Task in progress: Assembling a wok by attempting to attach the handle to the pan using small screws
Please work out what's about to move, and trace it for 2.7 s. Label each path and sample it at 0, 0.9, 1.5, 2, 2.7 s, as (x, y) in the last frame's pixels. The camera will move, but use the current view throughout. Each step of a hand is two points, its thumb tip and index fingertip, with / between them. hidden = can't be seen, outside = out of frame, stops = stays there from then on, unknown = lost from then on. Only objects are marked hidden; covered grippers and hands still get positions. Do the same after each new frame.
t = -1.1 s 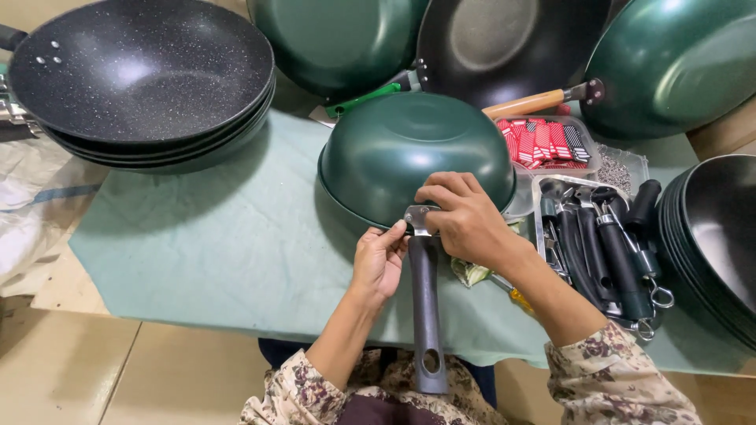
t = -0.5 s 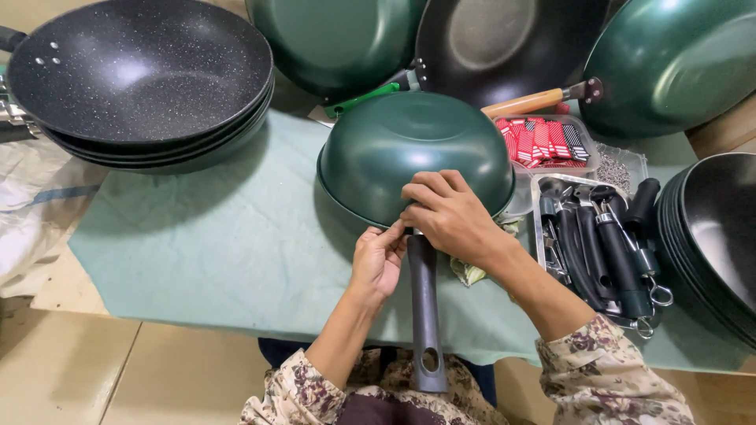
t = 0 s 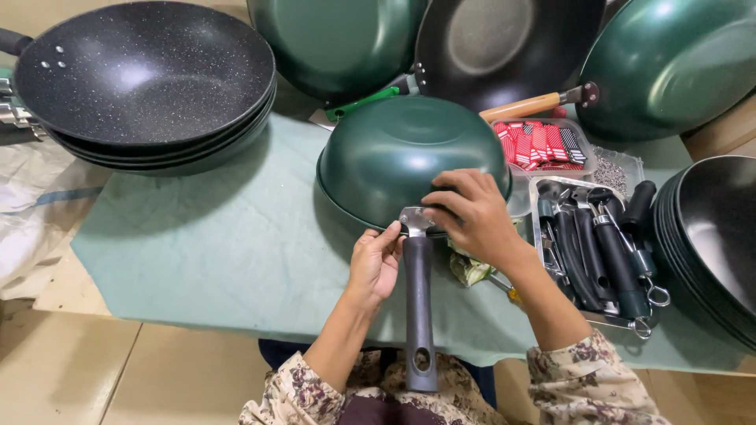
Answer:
green wok with dark handle: (413, 163) (402, 169) (408, 172) (410, 140) (396, 144)
left hand: (395, 224)/(389, 228) (342, 237)/(337, 226) (320, 217)/(307, 177) (305, 203)/(290, 160) (320, 217)/(319, 217)
right hand: (426, 206)/(428, 200) (457, 223)/(452, 234) (450, 239)/(438, 240) (475, 195)/(476, 181) (485, 210)/(507, 184)

